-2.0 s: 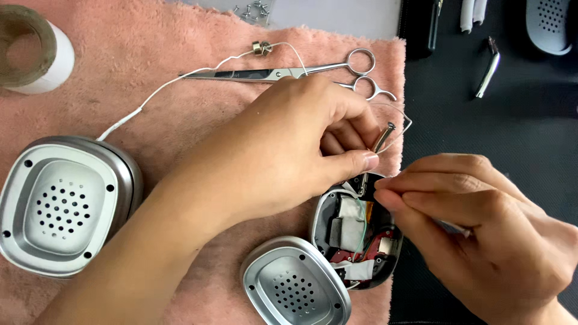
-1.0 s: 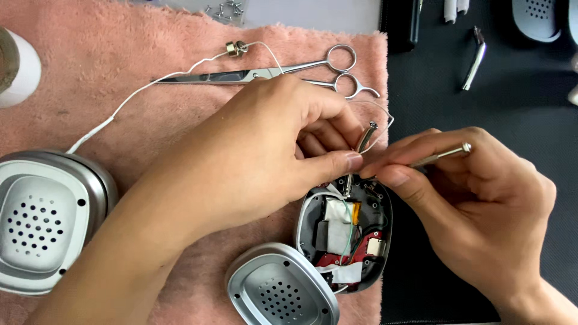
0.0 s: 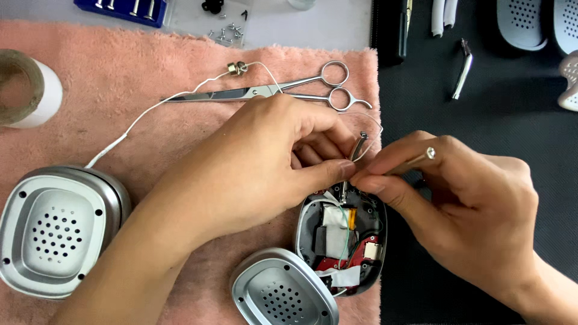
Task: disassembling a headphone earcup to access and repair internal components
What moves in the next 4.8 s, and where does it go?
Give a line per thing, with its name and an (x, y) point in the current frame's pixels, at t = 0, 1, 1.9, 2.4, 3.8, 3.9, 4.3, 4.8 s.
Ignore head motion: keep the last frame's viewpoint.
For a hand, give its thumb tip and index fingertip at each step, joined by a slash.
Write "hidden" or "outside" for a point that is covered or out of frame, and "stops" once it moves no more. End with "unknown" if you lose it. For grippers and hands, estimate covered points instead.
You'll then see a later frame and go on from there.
silver precision screwdriver: (402, 167) (411, 174) (407, 190) (397, 200) (428, 183) (424, 185) (421, 185) (416, 188)
left hand: (353, 170)/(359, 179) (356, 171)/(353, 176) (354, 173)/(355, 177) (354, 173)/(353, 177) (358, 163)/(368, 157) stops
right hand: (361, 179)/(376, 172) (365, 178)/(393, 178) (361, 188)/(389, 184) (354, 193)/(374, 191) (387, 182)/(417, 182) (385, 186)/(416, 184) (384, 185)/(415, 188) (382, 181)/(413, 186)

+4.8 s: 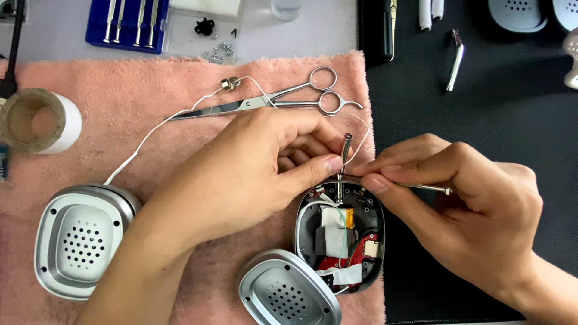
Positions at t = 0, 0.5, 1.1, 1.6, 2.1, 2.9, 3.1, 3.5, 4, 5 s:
silver precision screwdriver: (402, 184) (407, 179) (411, 188) (398, 198) (409, 182) (400, 186) (400, 189) (398, 190) (401, 190) (403, 187)
left hand: (341, 164)/(351, 162) (342, 167)/(351, 162) (348, 172)/(349, 166) (347, 168)/(348, 170) (338, 166)/(345, 172) (338, 164)/(342, 172) (338, 166)/(343, 171) (338, 165)/(343, 169) (339, 164)/(344, 163) (343, 163)/(349, 163)
right hand: (368, 180)/(399, 183) (372, 176)/(402, 182) (371, 188)/(398, 187) (354, 195)/(380, 188) (374, 178)/(408, 188) (366, 178)/(395, 188) (365, 181)/(396, 188) (361, 179)/(385, 184) (365, 171)/(384, 181) (369, 177)/(394, 185)

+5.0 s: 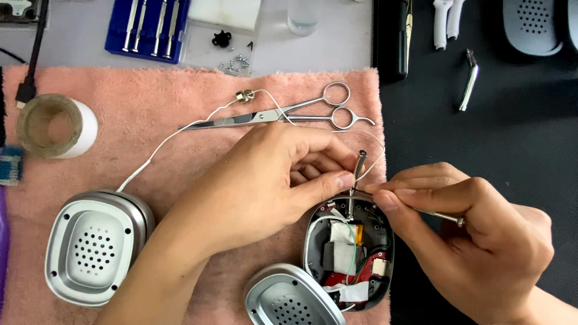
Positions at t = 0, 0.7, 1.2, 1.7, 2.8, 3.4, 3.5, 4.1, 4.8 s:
silver precision screwdriver: (414, 209) (414, 214) (429, 205) (414, 209) (415, 215) (413, 231) (417, 227) (417, 212) (416, 210)
right hand: (380, 196)/(404, 205) (378, 195)/(403, 206) (392, 192)/(427, 206) (381, 198)/(409, 209) (378, 194)/(397, 206) (369, 201)/(392, 213) (372, 202)/(395, 214) (377, 197)/(398, 202) (378, 196)/(404, 204)

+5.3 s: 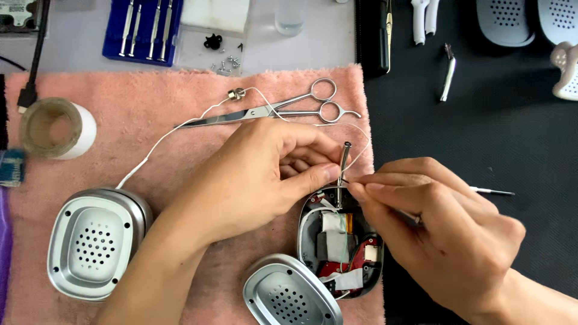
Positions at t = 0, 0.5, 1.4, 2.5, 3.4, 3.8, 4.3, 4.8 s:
silver precision screwdriver: (396, 209) (420, 187) (382, 149) (423, 156) (406, 187) (404, 190) (405, 205) (399, 201)
left hand: (340, 173)/(349, 174) (343, 173)/(349, 172) (339, 177)/(357, 170) (345, 173)/(333, 195) (338, 175)/(351, 188) (336, 176)/(350, 188) (340, 176)/(353, 188) (338, 174)/(361, 180)
right hand: (353, 185)/(378, 201) (376, 173)/(404, 184) (358, 169)/(356, 165) (387, 156)/(397, 158) (369, 181)/(399, 189) (369, 176)/(397, 187) (364, 181)/(396, 196) (362, 180)/(392, 196)

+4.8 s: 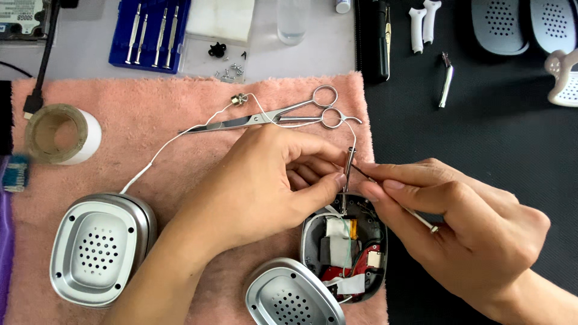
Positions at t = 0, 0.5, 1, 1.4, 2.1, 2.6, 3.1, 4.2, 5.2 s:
silver precision screwdriver: (401, 205) (397, 206) (388, 210) (393, 215) (388, 212) (392, 213) (396, 214) (395, 221) (389, 225)
left hand: (340, 179)/(363, 184) (341, 178)/(359, 188) (339, 180)/(341, 199) (343, 180)/(361, 186) (334, 181)/(307, 198) (342, 181)/(344, 191) (349, 176)/(365, 157) (350, 177)/(363, 158) (352, 180)/(361, 154)
right hand: (364, 184)/(394, 200) (361, 182)/(393, 204) (358, 184)/(379, 197) (360, 187)/(383, 201) (350, 184)/(375, 196) (357, 187)/(379, 199) (362, 187)/(383, 197) (356, 187)/(388, 208) (358, 196)/(374, 206)

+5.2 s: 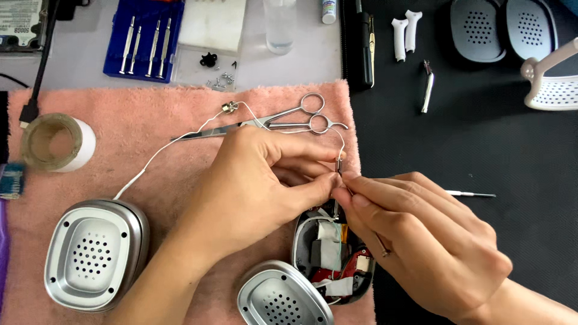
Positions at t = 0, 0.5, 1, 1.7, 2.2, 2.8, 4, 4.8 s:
silver precision screwdriver: (369, 223) (370, 218) (401, 194) (424, 152) (447, 167) (447, 167) hidden hidden
silver perforated earcup speaker cover: (284, 301) (284, 301) (284, 301) (284, 301) (279, 300) (289, 264) (302, 260) (321, 244)
left hand: (335, 181)/(345, 157) (333, 184)/(347, 160) (342, 184)/(353, 160) (332, 159)/(329, 155) outside/(291, 279) outside/(367, 252) outside/(403, 211) outside/(425, 227)
right hand: (339, 196)/(354, 205) (341, 188)/(362, 202) (363, 181)/(384, 183) (421, 144)/(429, 135) (475, 141)/(490, 147) (471, 152)/(477, 157) (456, 155)/(472, 164) (443, 158)/(455, 161)

